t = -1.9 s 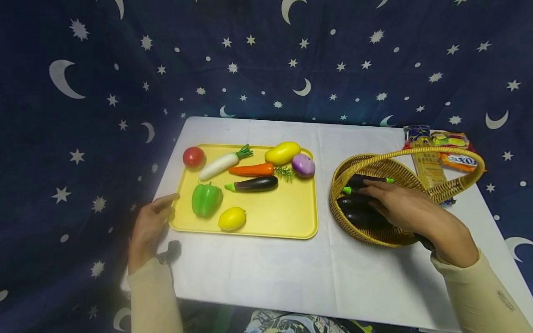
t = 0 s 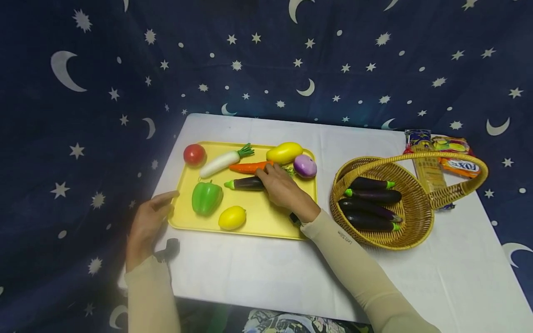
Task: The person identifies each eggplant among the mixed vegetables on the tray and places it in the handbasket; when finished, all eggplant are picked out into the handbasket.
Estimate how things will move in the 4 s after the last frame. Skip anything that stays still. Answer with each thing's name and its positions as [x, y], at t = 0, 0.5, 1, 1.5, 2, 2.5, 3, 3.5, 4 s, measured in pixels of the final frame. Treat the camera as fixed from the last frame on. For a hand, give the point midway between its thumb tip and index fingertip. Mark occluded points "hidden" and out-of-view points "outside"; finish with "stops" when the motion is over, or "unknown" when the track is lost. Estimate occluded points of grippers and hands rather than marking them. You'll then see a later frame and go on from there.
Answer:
dark purple eggplant with green stem: [252, 183] [255, 186] [272, 198] [307, 210] [365, 211] [391, 192] [382, 171] [376, 171] [374, 175]
right hand: [263, 181] [261, 178] [289, 202] [323, 216] [384, 217] [416, 193] [398, 170] [397, 168] [397, 177]

